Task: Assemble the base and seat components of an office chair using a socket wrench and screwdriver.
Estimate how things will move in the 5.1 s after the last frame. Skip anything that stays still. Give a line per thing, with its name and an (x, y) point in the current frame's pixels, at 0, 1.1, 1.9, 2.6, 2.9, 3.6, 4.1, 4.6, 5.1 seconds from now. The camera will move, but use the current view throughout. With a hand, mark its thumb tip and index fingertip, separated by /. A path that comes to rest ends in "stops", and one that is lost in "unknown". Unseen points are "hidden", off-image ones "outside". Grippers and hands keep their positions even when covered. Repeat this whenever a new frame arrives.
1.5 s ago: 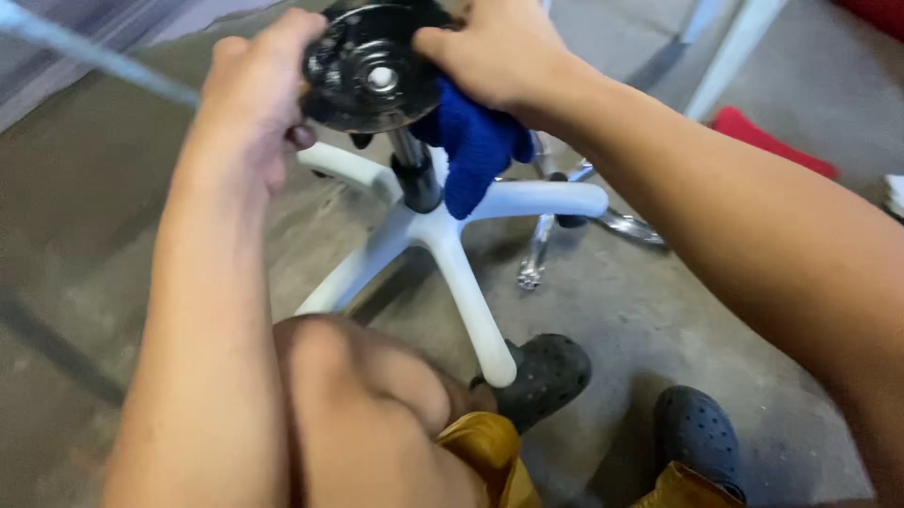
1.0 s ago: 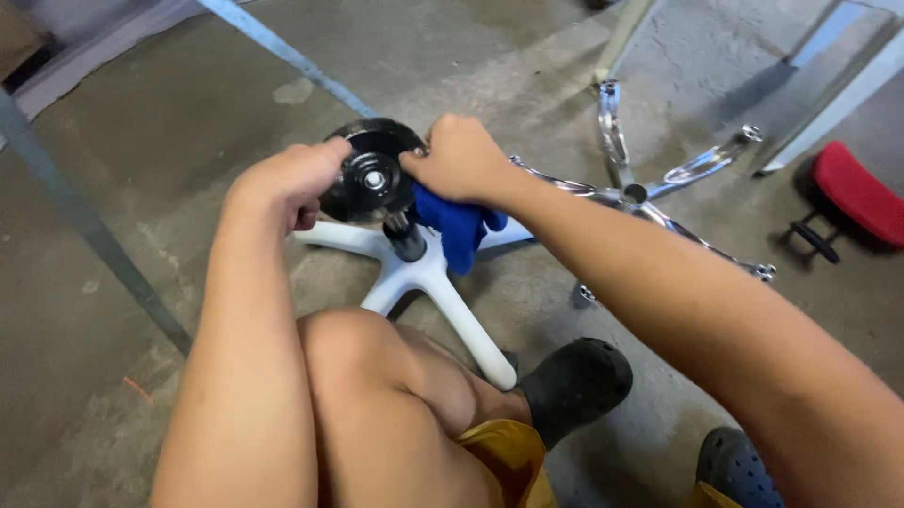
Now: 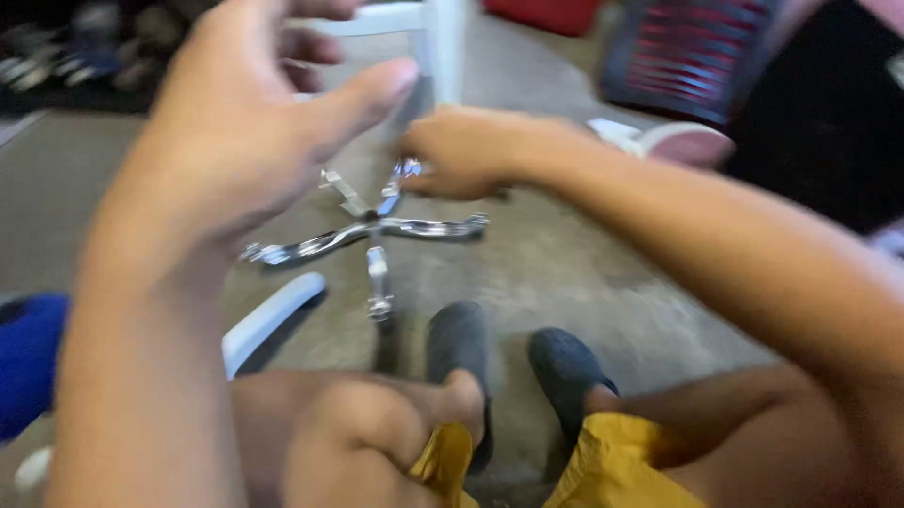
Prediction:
pink chair seat with white armrests: (826, 113) outside outside outside outside (792, 214) (765, 201) (765, 215) (751, 215)
black-handled screwdriver: hidden (892, 399) (892, 399) (892, 399) (892, 399) (892, 399) (892, 399) (892, 399) (837, 424)
left hand: (406, 81)/(360, 9) (863, 137)/(868, 104) (831, 174)/(831, 144) (816, 172)/outside (825, 190)/(868, 131) (724, 181)/(718, 136) outside outside outside
right hand: (405, 187)/(409, 172) outside outside outside outside outside outside outside (835, 457)/(849, 461)

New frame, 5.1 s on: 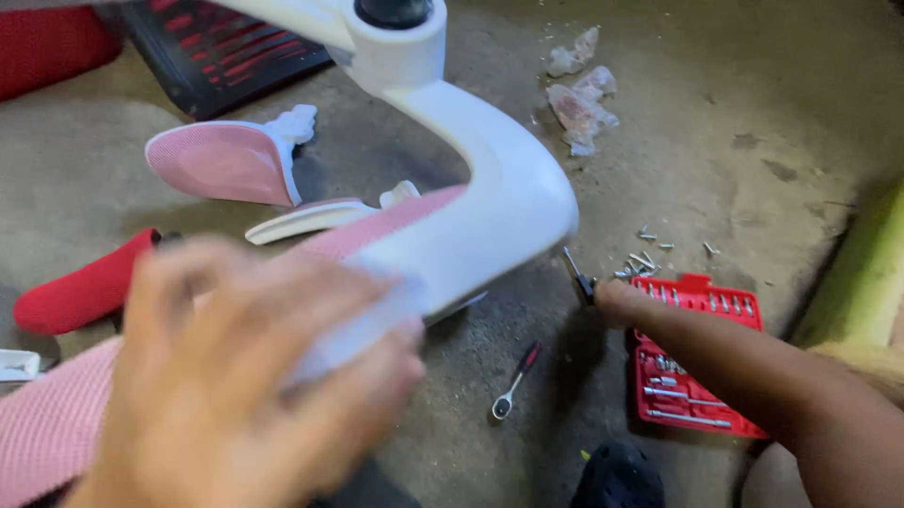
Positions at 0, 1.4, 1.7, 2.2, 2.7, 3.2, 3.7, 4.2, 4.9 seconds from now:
pink chair seat with white armrests: (254, 332) (297, 276) stops
black-handled screwdriver: (581, 279) (640, 421) (635, 402) (625, 426) (717, 369) (729, 355) (772, 344) (811, 355) (800, 355)
small chrome bit socket: hidden hidden (601, 389) (595, 341) (651, 353) (684, 352) (721, 348) (716, 361) (712, 361)
left hand: (400, 360)/(391, 338) (528, 454)/(562, 437) (601, 394)/(604, 377) (588, 338)/(591, 332) (637, 357)/(642, 365) (672, 362)/(676, 361) (718, 371)/(702, 352) (710, 385)/(687, 354) (706, 385)/(686, 357)
right hand: (593, 311)/(604, 302) (646, 464)/(655, 457) (632, 426)/(652, 411) (615, 436)/(627, 436) (675, 362)/(700, 380) (691, 350)/(719, 361) (743, 347)/(757, 362) (743, 359)/(785, 374) (731, 368)/(774, 373)

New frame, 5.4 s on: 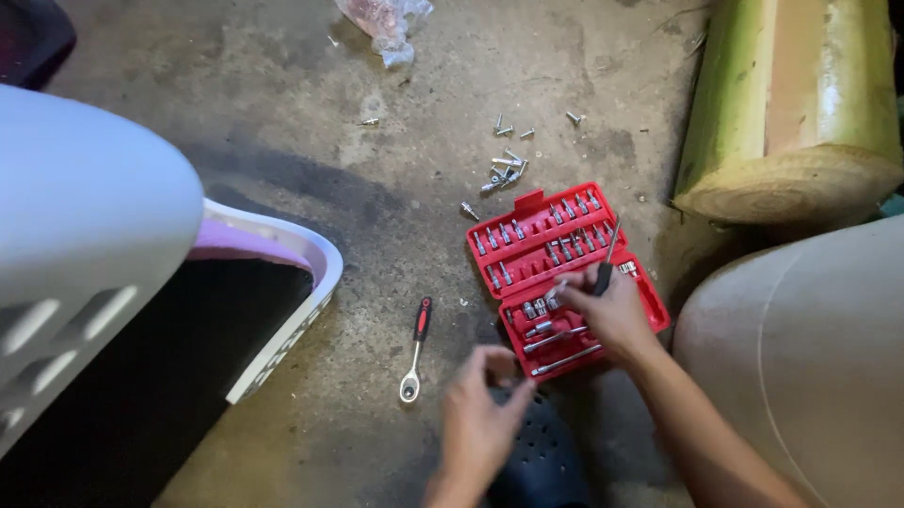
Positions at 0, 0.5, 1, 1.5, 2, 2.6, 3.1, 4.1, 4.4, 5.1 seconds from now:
black-handled screwdriver: (606, 265) (571, 183) (564, 190) (566, 200) (567, 197) (561, 197) (591, 227) (618, 238) stops
small chrome bit socket: (557, 292) (552, 225) (547, 220) (549, 227) (544, 226) stops
small chrome bit socket: (489, 186) (489, 186) (489, 186) (489, 186) (489, 186) (489, 186) (489, 186) (493, 184) (504, 200) (533, 226)
left hand: (530, 384)/(506, 360) (555, 389)/(545, 382) (550, 392)/(542, 382) (553, 394)/(545, 385) (552, 394)/(543, 386) (551, 393)/(543, 383) (526, 363)/(520, 353) (498, 195)/(490, 183) (510, 201)/(499, 197) (545, 227)/(534, 220)
right hand: (559, 295)/(579, 290) (557, 214)/(563, 206) (543, 214)/(561, 206) (545, 223)/(573, 222) (541, 226)/(568, 220) (547, 234)/(571, 218) (570, 232)/(588, 230) (611, 243)/(626, 238) stops

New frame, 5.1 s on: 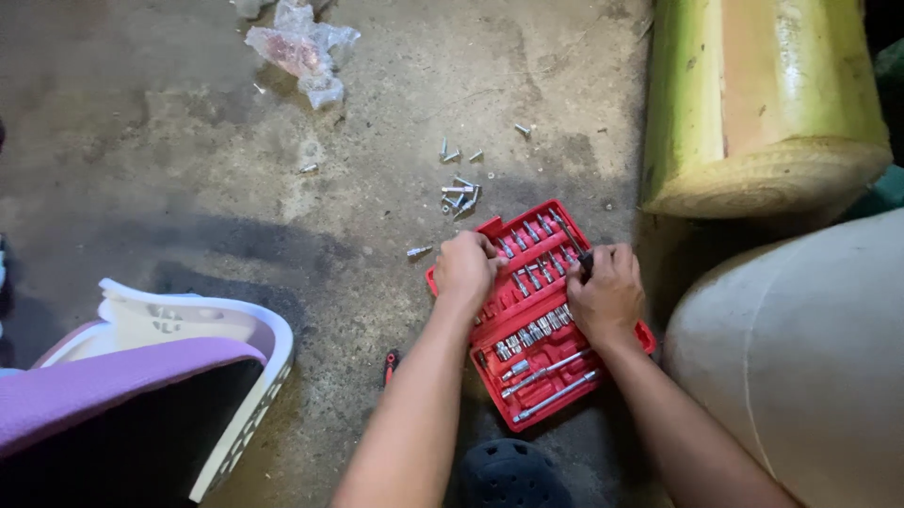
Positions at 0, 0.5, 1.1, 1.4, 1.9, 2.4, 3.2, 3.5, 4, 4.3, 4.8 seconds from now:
black-handled screwdriver: (583, 257) (583, 259) (583, 260) (584, 262) (584, 259) (584, 259) (532, 281) (483, 321) outside outside outside
small chrome bit socket: (418, 253) (418, 253) (418, 253) (418, 253) (418, 253) (416, 257) (403, 305) (328, 407) outside outside outside
left hand: (502, 260)/(491, 254) (494, 255)/(481, 244) (489, 247)/(484, 243) (465, 245)/(463, 238) (501, 309)/(497, 279) (408, 270)/(400, 249) (401, 321)/(405, 317) (329, 427)/(323, 383) outside outside outside
right hand: (576, 266)/(591, 258) (575, 267)/(591, 259) (572, 269)/(588, 261) (573, 267)/(589, 260) (576, 265)/(592, 258) (576, 266)/(593, 257) (525, 283)/(542, 280) (457, 351)/(477, 350) outside outside outside

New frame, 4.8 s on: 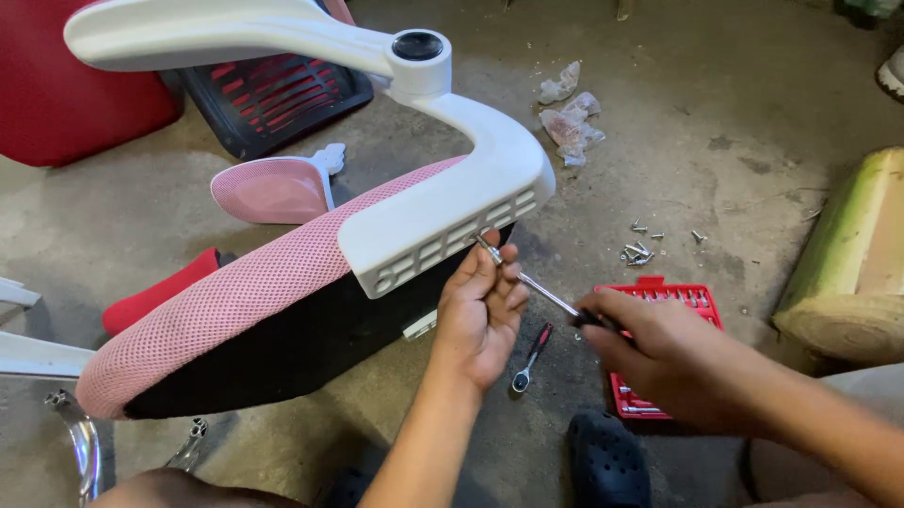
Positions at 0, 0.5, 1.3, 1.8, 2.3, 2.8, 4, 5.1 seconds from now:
pink chair seat with white armrests: (297, 303) (297, 303) (297, 303) (297, 303) (297, 303) (297, 303) (297, 303) (288, 283)
black-handled screwdriver: (579, 313) (552, 303) (537, 304) (583, 336) (564, 332) stops
ratchet wrench with red and black handle: (531, 358) (531, 358) (531, 358) (531, 358) (534, 356) (547, 346) (542, 333) (488, 264)
small chrome bit socket: (490, 250) (492, 248) (493, 247) (498, 255) (455, 338) (505, 288) (524, 270) (474, 234)
left hand: (477, 251)/(497, 237) (479, 247)/(498, 234) (481, 248)/(501, 241) (490, 256)/(508, 251) (455, 348)/(455, 330) (487, 293)/(487, 286) (514, 275)/(517, 263) (452, 214)/(407, 143)
right hand: (588, 342)/(575, 317) (556, 320)/(558, 322) (544, 308)/(527, 331) (597, 337)/(591, 371) (558, 373)/(552, 359) (522, 310)/(500, 305) (556, 310)/(531, 276) (479, 260)/(502, 251)

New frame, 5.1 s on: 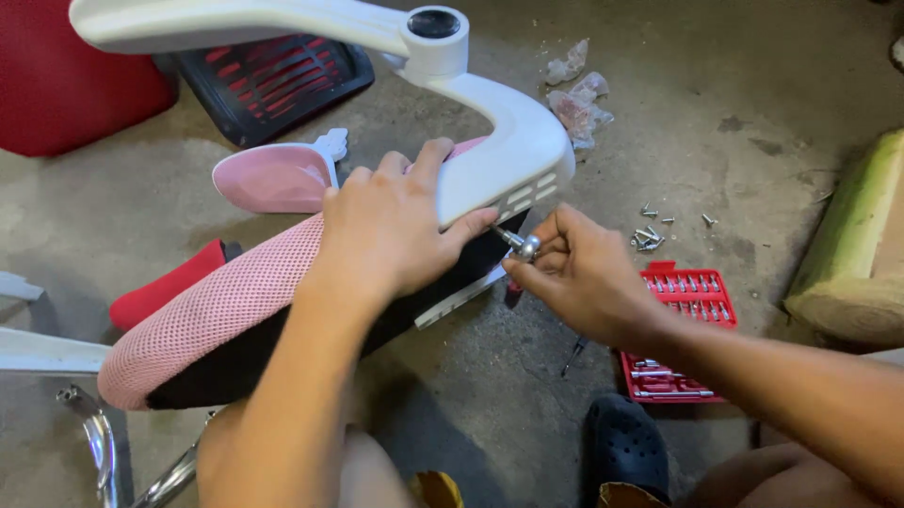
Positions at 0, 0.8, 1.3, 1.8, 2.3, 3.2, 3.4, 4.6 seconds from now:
pink chair seat with white armrests: (318, 289) (353, 278) (356, 287) (364, 290) (357, 293) stops
ratchet wrench with red and black handle: (520, 268) (528, 240) (534, 256) (520, 270) (528, 248) (550, 227) (506, 264) (504, 262)
small chrome bit socket: (508, 237) (539, 170) (535, 188) (534, 198) stops
left hand: (490, 217)/(441, 142) (492, 162)/(509, 85) (492, 201)/(541, 94) (494, 202)/(546, 94) (503, 205)/(543, 99) (507, 208)/(544, 95) (506, 206)/(543, 94) (498, 204)/(533, 98)
right hand: (513, 264)/(537, 255) (559, 165)/(545, 179) (548, 184)/(543, 194) (545, 197)/(541, 211) (531, 201)/(536, 205) (526, 231)/(544, 206) (536, 222)/(523, 229) (550, 208)/(523, 222)

